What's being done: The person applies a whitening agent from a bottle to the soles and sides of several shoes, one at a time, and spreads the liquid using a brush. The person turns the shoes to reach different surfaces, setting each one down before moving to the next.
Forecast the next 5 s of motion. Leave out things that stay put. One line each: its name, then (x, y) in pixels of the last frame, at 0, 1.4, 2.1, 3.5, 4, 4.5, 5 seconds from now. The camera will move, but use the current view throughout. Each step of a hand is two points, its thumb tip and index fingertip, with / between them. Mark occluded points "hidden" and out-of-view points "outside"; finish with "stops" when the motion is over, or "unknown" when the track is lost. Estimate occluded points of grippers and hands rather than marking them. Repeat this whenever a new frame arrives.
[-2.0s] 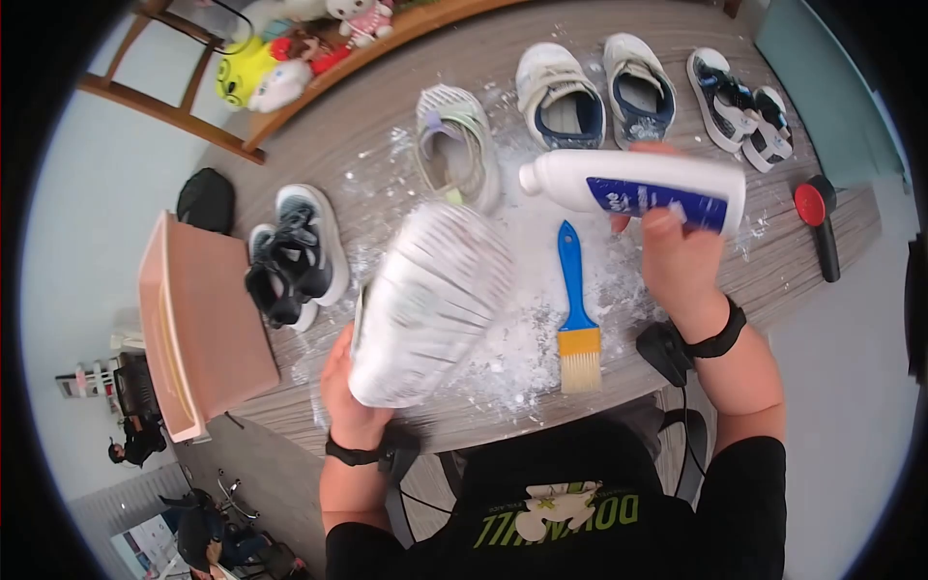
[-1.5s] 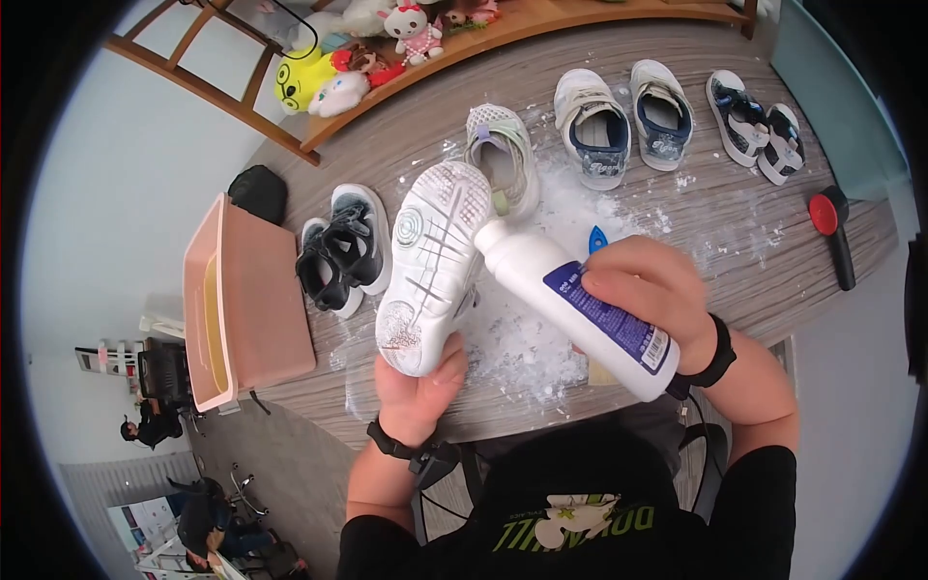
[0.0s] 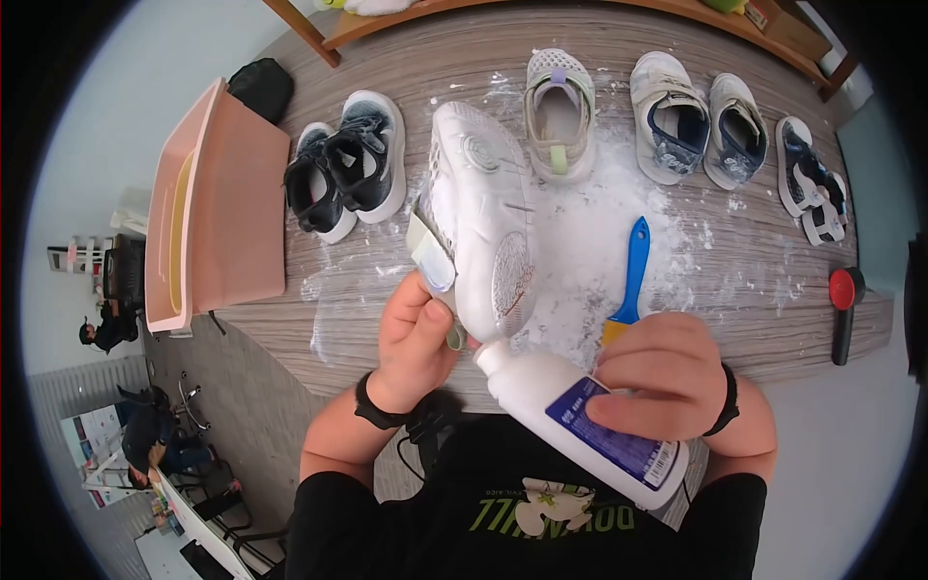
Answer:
white mesh shoe with green strap: (478, 217) (455, 230) (455, 231) (492, 255) stops
white whitener bottle with blue label: (583, 420) (755, 288) (751, 279) stops
blue and yellow brush: (631, 290) (631, 290) (628, 308) (626, 250) (612, 290) (608, 279) (622, 261)
left hand: (435, 302)/(467, 265) (426, 282)/(436, 283) (427, 288)/(434, 287) (456, 343)/(452, 315) (463, 346)/(452, 317) (458, 345)/(447, 319) (433, 319)/(437, 314)
right hand: (604, 402)/(582, 401) (769, 265)/(779, 266) (624, 288)/(650, 287) (620, 274)/(625, 257) (604, 312)/(614, 291) (607, 309)/(613, 290) (619, 289)/(624, 276)

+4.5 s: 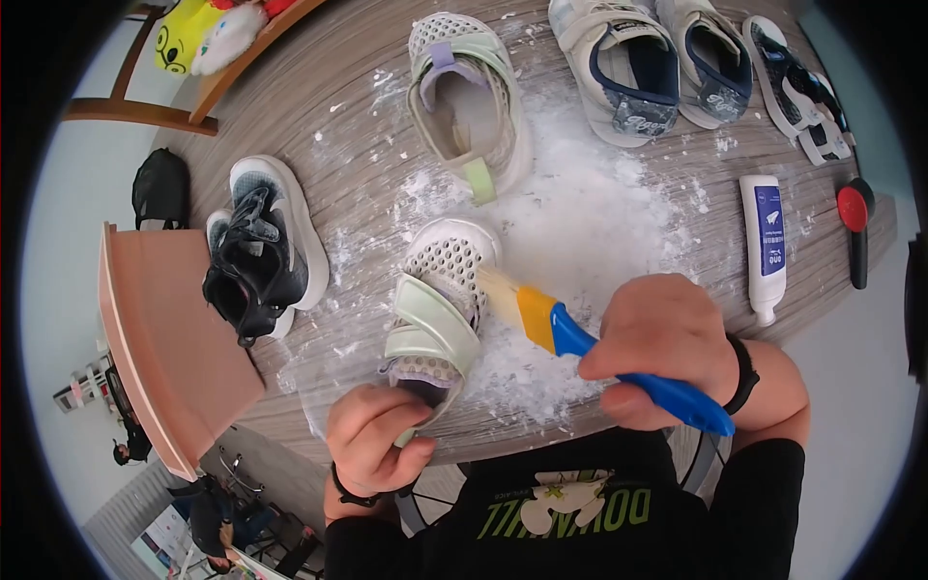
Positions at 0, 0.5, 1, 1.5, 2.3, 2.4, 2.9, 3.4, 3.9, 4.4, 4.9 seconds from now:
white mesh shoe with green strap: (441, 316) (438, 318) (439, 319) (438, 319) (434, 315) (428, 316) (426, 318) (423, 314) (424, 313) (422, 315) (431, 316)
blue and yellow brush: (587, 345) (600, 317) (606, 305) (617, 308) (581, 323) (573, 365) (569, 338) (550, 353) (559, 321) (568, 338) (600, 340)
left hand: (438, 436)/(417, 409) (403, 415)/(404, 411) (407, 417)/(411, 409) (413, 420)/(416, 412) (444, 433)/(434, 415) (447, 434)/(436, 415) (452, 435)/(436, 414) (450, 432)/(437, 414) (449, 432)/(438, 414) (441, 430)/(435, 418) (432, 428)/(432, 409)
right hand: (591, 394)/(595, 363) (602, 363)/(607, 340) (603, 357)/(605, 325) (612, 354)/(615, 325) (573, 371)/(575, 336) (565, 402)/(565, 374) (566, 375)/(552, 340) (560, 384)/(550, 355) (590, 342)/(569, 323) (630, 329)/(607, 295) (642, 326)/(625, 297)

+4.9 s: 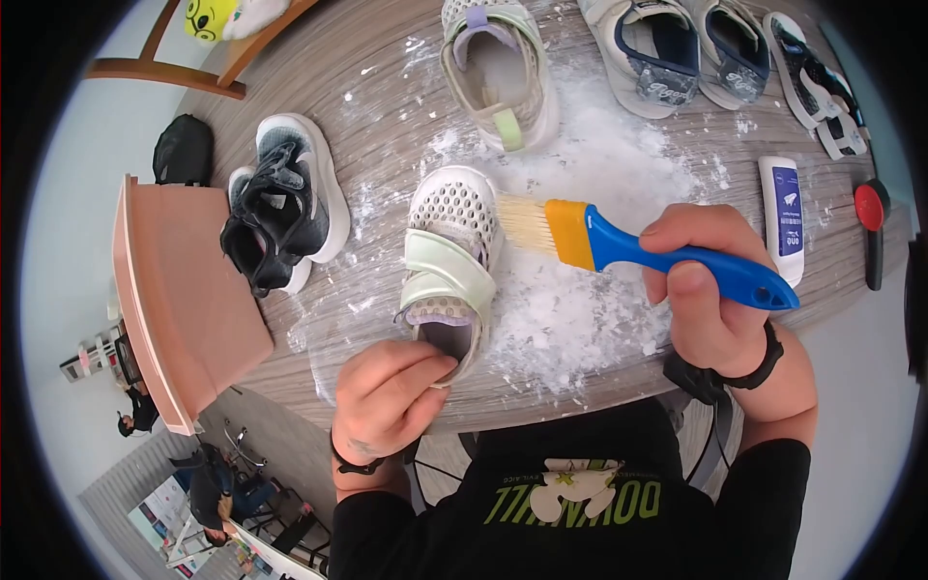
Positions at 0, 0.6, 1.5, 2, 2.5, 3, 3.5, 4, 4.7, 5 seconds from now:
white mesh shoe with green strap: (451, 268) (445, 269) (395, 275) (365, 246) (329, 253) (341, 247) (322, 254) (368, 252) (464, 293) (486, 272)
blue and yellow brush: (631, 248) (656, 259) (619, 348) (570, 382) (524, 322) (538, 256) (578, 210) (676, 149) (714, 270) (706, 292)
left hand: (443, 386)/(445, 363) (443, 391)/(443, 368) (345, 378)/(379, 312) (283, 349)/(316, 288) (248, 342)/(258, 320) (261, 333)/(268, 307) (250, 361)/(246, 332) (250, 354)/(261, 308) (419, 418)/(424, 386) (492, 387)/(483, 377)
right hand: (666, 271)/(649, 242) (678, 265)/(663, 243) (646, 412)/(639, 407) (607, 428)/(602, 436) (575, 373)/(555, 366) (562, 313)/(541, 275) (605, 258)/(583, 208) (756, 166)/(687, 124) (753, 289)/(721, 246) (722, 279)/(702, 281)

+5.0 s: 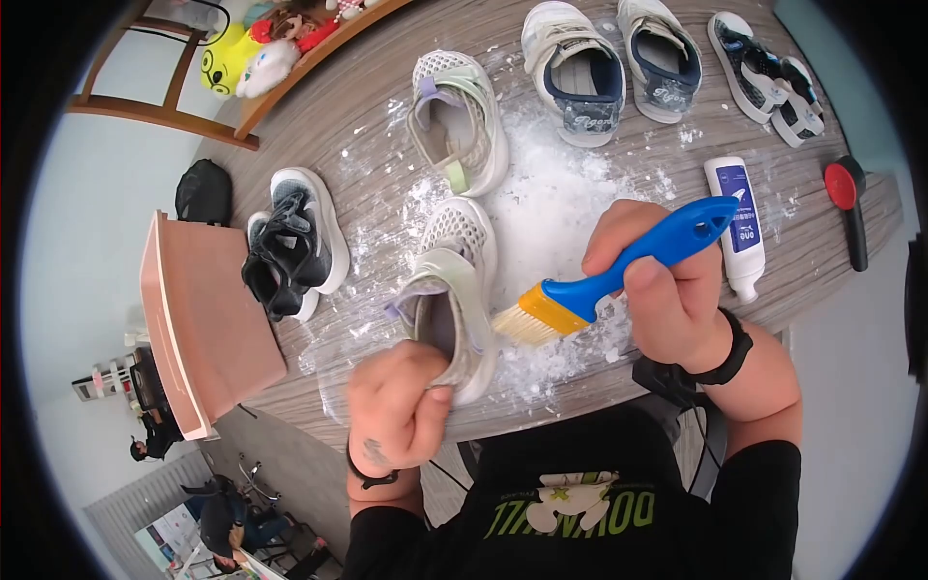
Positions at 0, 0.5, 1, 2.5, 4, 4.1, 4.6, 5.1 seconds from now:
white mesh shoe with green strap: (450, 293) (451, 279) (394, 260) (382, 167) stops
blue and yellow brush: (606, 283) (600, 270) (586, 274) (577, 250) (589, 251) (588, 251) (579, 258) (589, 261)
left hand: (452, 383)/(445, 375) (461, 386)/(458, 375) (423, 354)/(419, 342) (478, 297)/(460, 300) (479, 295)/(465, 298) (480, 295)/(466, 299) (452, 266)/(451, 220) (463, 165)/(463, 145)
right hand: (618, 269)/(603, 274) (613, 240)/(593, 253) (585, 248)/(567, 256) (572, 211)/(564, 219) (574, 205)/(569, 228) (570, 207)/(569, 230) (557, 225)/(586, 232) (575, 224)/(603, 224)

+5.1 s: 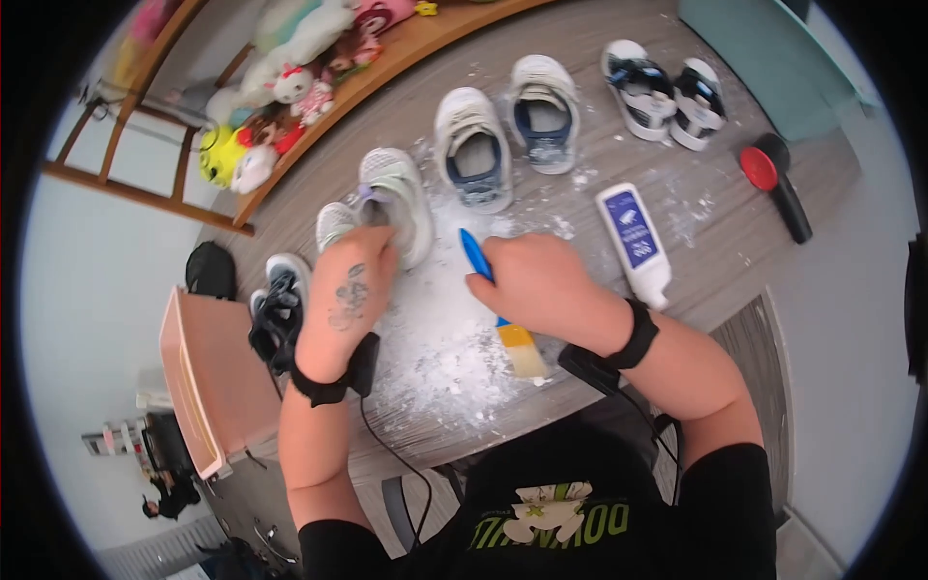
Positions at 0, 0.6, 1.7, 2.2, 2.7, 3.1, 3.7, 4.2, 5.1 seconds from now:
white mesh shoe with green strap: (396, 203) (421, 251) (437, 326) stops
white whitener bottle with blue label: (634, 244) (634, 244) (629, 245) (506, 217) (481, 213) (479, 226) (463, 255) (457, 306) (447, 357)
left hand: (388, 249)/(388, 234) (403, 304)/(405, 301) (414, 406)/(410, 391) (410, 400)/(407, 385) stops
right hand: (478, 278)/(504, 274) (495, 278)/(519, 269) (634, 238)/(658, 228) (503, 227)/(502, 170) (475, 235)/(484, 187) (476, 245)/(483, 188) (466, 274)/(463, 211) (458, 330)/(446, 268) (458, 392)/(425, 334)

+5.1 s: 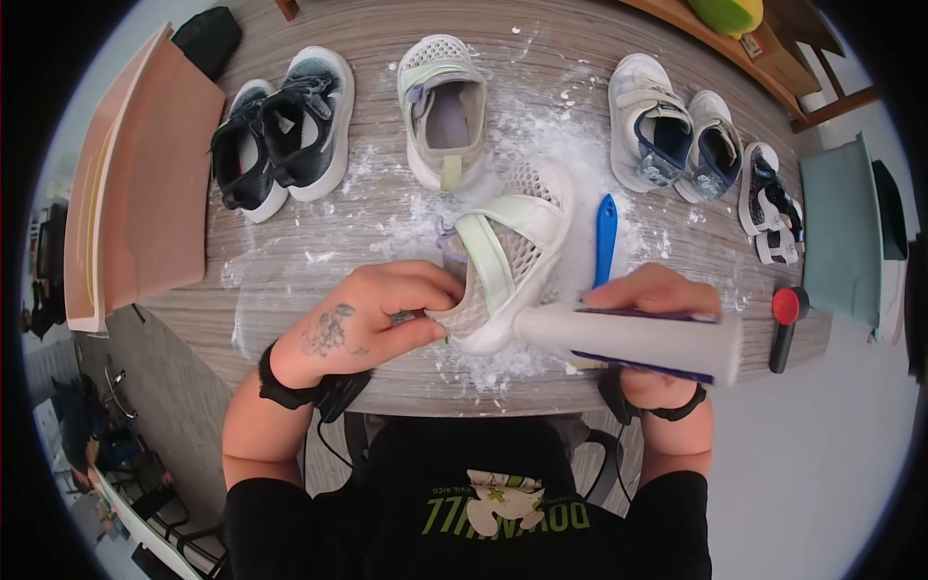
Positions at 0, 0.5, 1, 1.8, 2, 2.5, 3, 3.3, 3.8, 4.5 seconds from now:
white mesh shoe with green strap: (508, 254) (508, 254) (509, 257) (498, 272) (507, 299) (579, 10) outside outside outside outside
white whitener bottle with blue label: (631, 341) (613, 345) (607, 373) (714, 294) (753, 326) (854, 422) (780, 363) (804, 346) (875, 282) (854, 167)
left hand: (437, 335)/(448, 315) (438, 334)/(450, 318) (436, 336)/(450, 313) (449, 350)/(451, 325) (467, 363)/(468, 342) (354, 78)/(450, 40) (276, 53)/outside (151, 104)/outside unknown
right hand: (608, 383)/(623, 300) (590, 385)/(612, 308) (571, 407)/(593, 343) (729, 302)/(726, 272) (770, 359)/(782, 290) (808, 543)/(896, 396) (663, 396)/(846, 409) (697, 367)/(866, 370) (836, 349)/(897, 228) (875, 201)/(847, 155)

